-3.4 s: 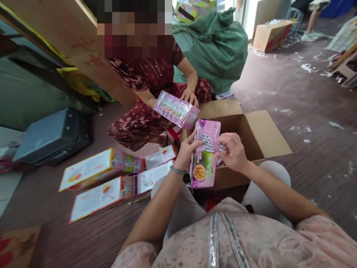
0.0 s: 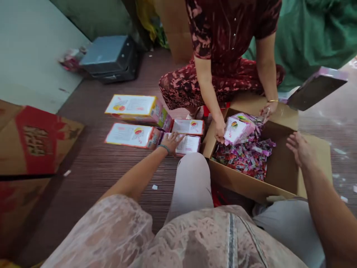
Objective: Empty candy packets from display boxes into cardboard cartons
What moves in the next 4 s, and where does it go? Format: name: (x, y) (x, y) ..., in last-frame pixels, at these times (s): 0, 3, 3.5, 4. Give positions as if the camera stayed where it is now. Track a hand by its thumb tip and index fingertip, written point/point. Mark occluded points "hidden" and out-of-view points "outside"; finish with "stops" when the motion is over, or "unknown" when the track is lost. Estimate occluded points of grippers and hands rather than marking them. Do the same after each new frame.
purple passion fruit candy display box: (184, 144) (243, 119) (246, 128) (338, 92)
right hand: (296, 134)/(294, 135) (294, 131)/(281, 142) (286, 135)/(283, 140) outside/(348, 87)

